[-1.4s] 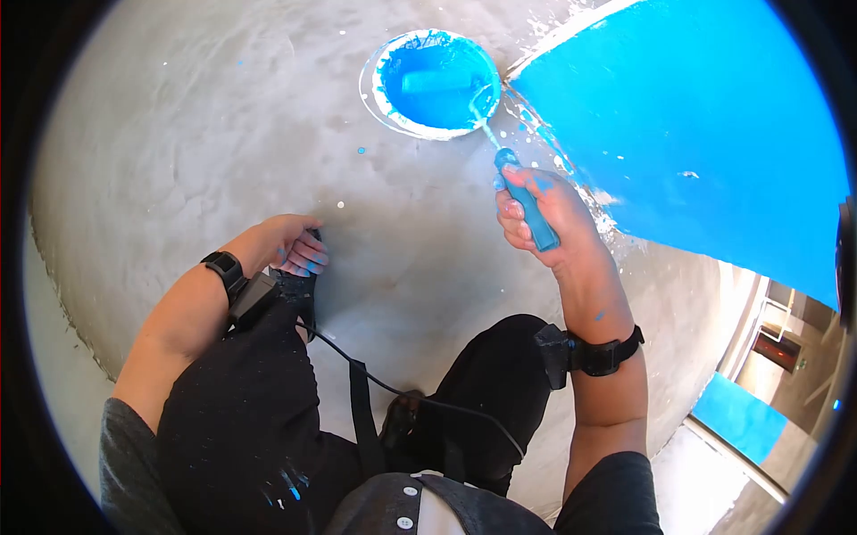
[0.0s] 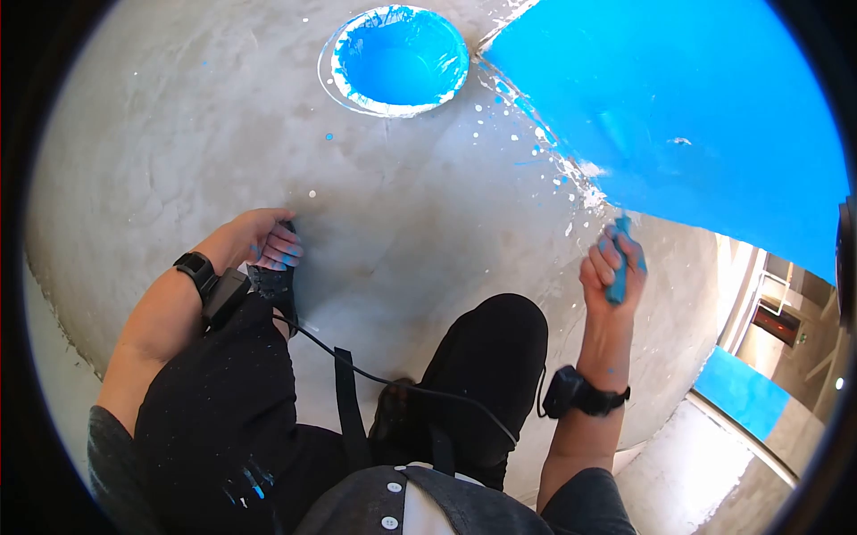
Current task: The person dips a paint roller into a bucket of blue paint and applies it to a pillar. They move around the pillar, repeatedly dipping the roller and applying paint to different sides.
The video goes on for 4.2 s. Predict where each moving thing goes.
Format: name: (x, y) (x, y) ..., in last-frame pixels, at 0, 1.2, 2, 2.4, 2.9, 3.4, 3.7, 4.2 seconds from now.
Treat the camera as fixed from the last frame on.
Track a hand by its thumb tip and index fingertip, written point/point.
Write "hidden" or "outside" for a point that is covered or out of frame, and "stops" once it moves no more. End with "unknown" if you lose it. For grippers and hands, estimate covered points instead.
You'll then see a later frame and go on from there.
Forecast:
small blue paint roller: (621, 214) (676, 247) (622, 230) (630, 240) (627, 243) (615, 241) (623, 250) (617, 252)
right hand: (628, 232)/(618, 234) (665, 286)/(657, 283) (626, 246)/(619, 249) (632, 256)/(624, 258) (630, 258)/(623, 263) (622, 259)/(615, 260) (627, 265)/(620, 267) (621, 270)/(613, 270)

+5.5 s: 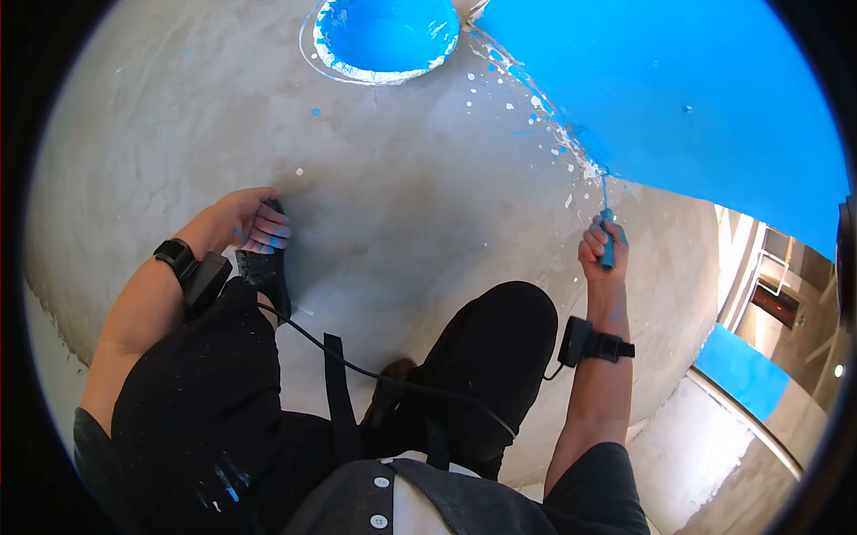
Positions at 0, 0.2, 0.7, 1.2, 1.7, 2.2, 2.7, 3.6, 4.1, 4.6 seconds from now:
small blue paint roller: (605, 202) (608, 203) (583, 169) (565, 139) (520, 101) (541, 106) (560, 122) (660, 141) (712, 171) (751, 172)
left hand: (279, 190)/(283, 222) (281, 192)/(284, 223) (281, 190)/(284, 224) (274, 107)/(296, 129) (319, 34)/(324, 54) (320, 55)/(328, 69) (308, 54)/(319, 67) (311, 41)/(314, 55) (309, 38)/(312, 53) (308, 34)/(313, 47)
right hand: (611, 220)/(603, 221) (613, 220)/(605, 220) (595, 184)/(587, 187) (569, 146)/(569, 155) (532, 102)/(533, 109) (553, 114)/(551, 121) (582, 137)/(573, 139) (687, 188)/(670, 174) (721, 228)/(712, 211) (754, 243)/(747, 223)

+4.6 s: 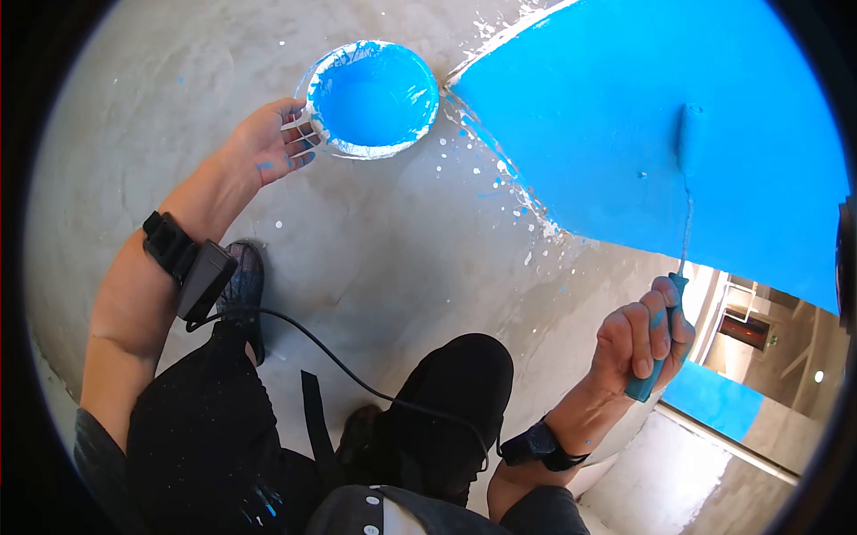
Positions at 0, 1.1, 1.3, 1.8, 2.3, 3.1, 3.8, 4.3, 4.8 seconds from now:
small blue paint roller: (684, 251) (593, 174) (510, 153) (577, 218) (553, 222) (555, 212) (668, 328) (739, 415) (770, 405)
white bucket of blue paint: (372, 99) (372, 99) (372, 99) (372, 99) (373, 98) (399, 101) (440, 95) (712, 88) hidden
left hand: (305, 100)/(307, 113) (292, 100)/(297, 110) (291, 99)/(296, 110) (297, 93)/(304, 105) (321, 61)/(318, 70) (430, 37)/(437, 46) (485, 21)/(478, 37) (720, 19)/(722, 23) unknown
right hand: (683, 310)/(676, 295) (609, 197)/(595, 200) (527, 164)/(527, 175) (581, 235)/(574, 242) (552, 236)/(551, 244) (555, 236)/(549, 239) (664, 361)/(656, 355) (747, 443)/(740, 446) (771, 429)/(767, 427)

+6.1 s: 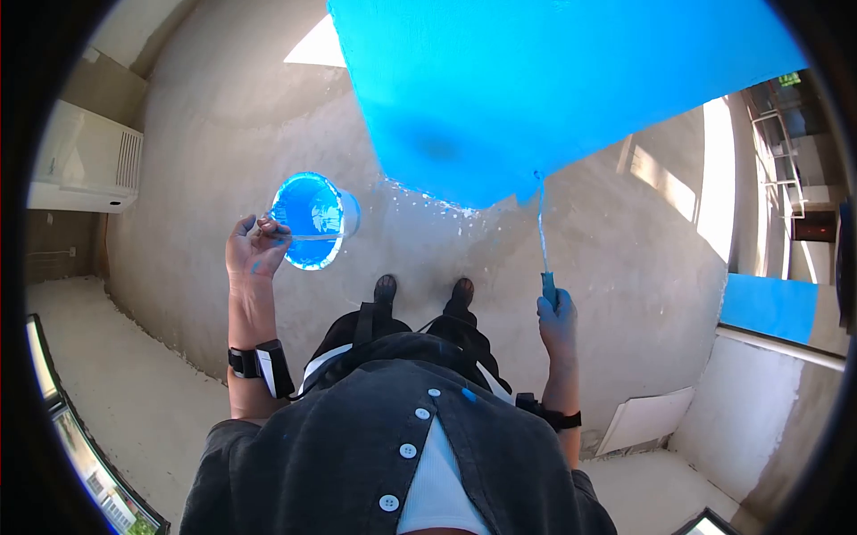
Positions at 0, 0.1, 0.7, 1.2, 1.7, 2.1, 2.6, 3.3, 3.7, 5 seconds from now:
small blue paint roller: (545, 254) (550, 223) (534, 174) (546, 197) (542, 182) (512, 169) (655, 196) (702, 161) (820, 136) hidden
white bucket of blue paint: (312, 221) (320, 218) (320, 280) (315, 274) (311, 276) (307, 281) (308, 287) (304, 288) (309, 289) (296, 275)
left hand: (259, 216)/(263, 218) (263, 216)/(267, 219) (258, 283)/(265, 286) (259, 293)/(265, 294) (259, 282)/(264, 282) (261, 286)/(267, 287) (261, 281)/(265, 285) (264, 283)/(267, 286) (295, 293)/(283, 281) (267, 262)/(268, 264)
right hand: (544, 298)/(545, 299) (550, 269)/(552, 268) (555, 209)/(560, 207) (565, 237)/(568, 235) (562, 223)/(563, 224) (539, 209)/(539, 210) (624, 260)/(616, 266) (679, 202)/(655, 201) (787, 167)/(762, 167) (813, 153)/(791, 151)

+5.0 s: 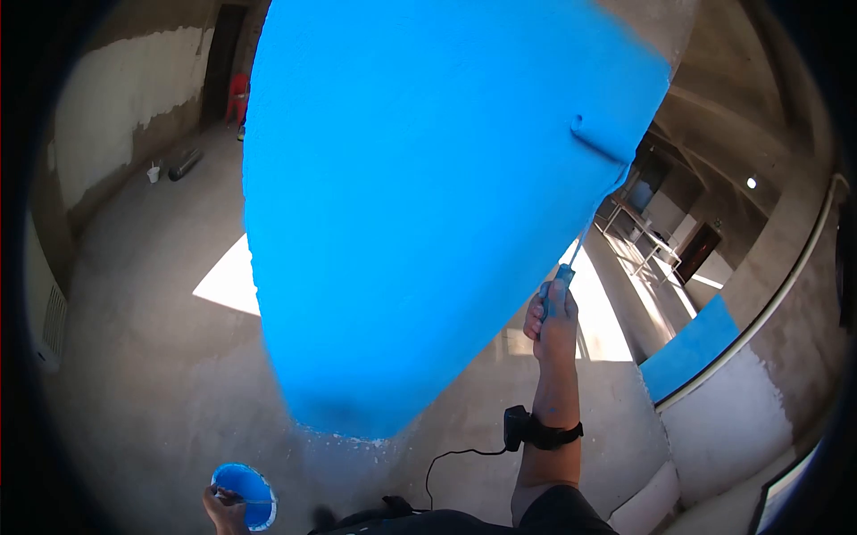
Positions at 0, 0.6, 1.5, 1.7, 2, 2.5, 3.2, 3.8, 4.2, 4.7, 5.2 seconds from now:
small blue paint roller: (580, 242) (519, 349) (460, 420) (478, 403) (482, 429) (466, 438) (453, 434) (462, 425) (448, 408) (486, 345) (471, 344)
white bucket of blue paint: (244, 496) (248, 490) (263, 490) (266, 495) (273, 496) (260, 489) (256, 487) (249, 486) stops
left hand: (218, 484)/(219, 486) (215, 473)/(218, 476) (210, 475)/(218, 480) (208, 467)/(214, 474) (218, 467)/(224, 476) (216, 459)/(219, 466) (211, 468)/(214, 472) stops
right hand: (560, 281)/(544, 296) (504, 391)/(491, 403) (457, 449)/(456, 459) (475, 442)/(471, 449) (477, 465)/(468, 473) (459, 473)/(451, 477) (448, 469)/(446, 476) (455, 462)/(452, 474) (435, 446)/(433, 457) (462, 398)/(453, 412) (453, 397)/(446, 412)

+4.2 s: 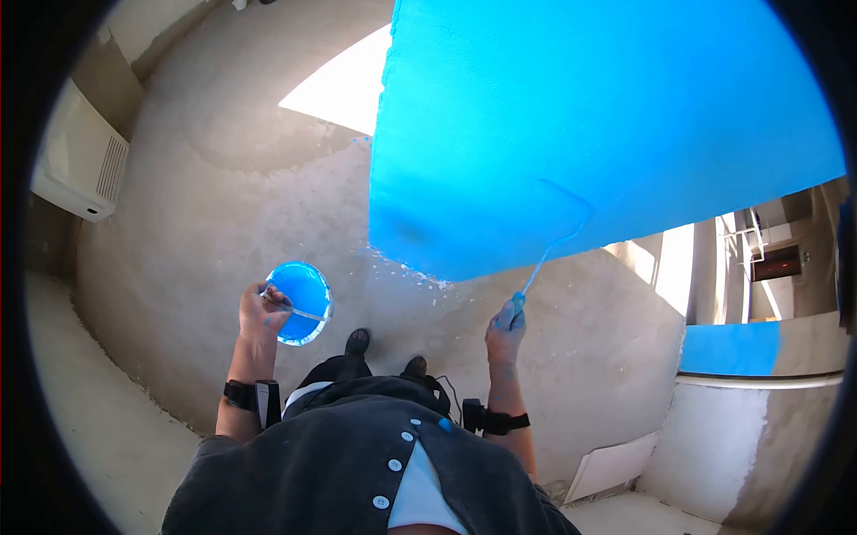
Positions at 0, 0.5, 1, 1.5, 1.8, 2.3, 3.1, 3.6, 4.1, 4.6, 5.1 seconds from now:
small blue paint roller: (538, 267) (617, 215) (605, 206) (519, 245) (565, 160) (529, 205) (503, 379) (544, 420) (601, 411) (663, 379) (666, 312)
white bucket of blue paint: (297, 302) (294, 302) (295, 304) (297, 305) (297, 306) (277, 295) (287, 305) (376, 290) (458, 315) (485, 334) (530, 385)
left hand: (267, 282)/(266, 287) (267, 285)/(268, 290) (264, 286)/(264, 289) (262, 289)/(264, 292) (260, 286)/(264, 290) (252, 280)/(252, 284) (269, 284)/(268, 288) (346, 250)/(347, 258) (436, 284)/(440, 291) (462, 330)/(466, 333) (509, 400)/(512, 401)
right hand: (510, 303)/(503, 314) (573, 260)/(555, 272) (566, 255)/(550, 269) (502, 278)/(495, 291) (544, 203)/(531, 218) (508, 239)/(493, 254) (496, 401)/(488, 417) (522, 445)/(523, 452) (576, 437)/(575, 442) (644, 391)/(644, 398) (651, 342)/(653, 346)

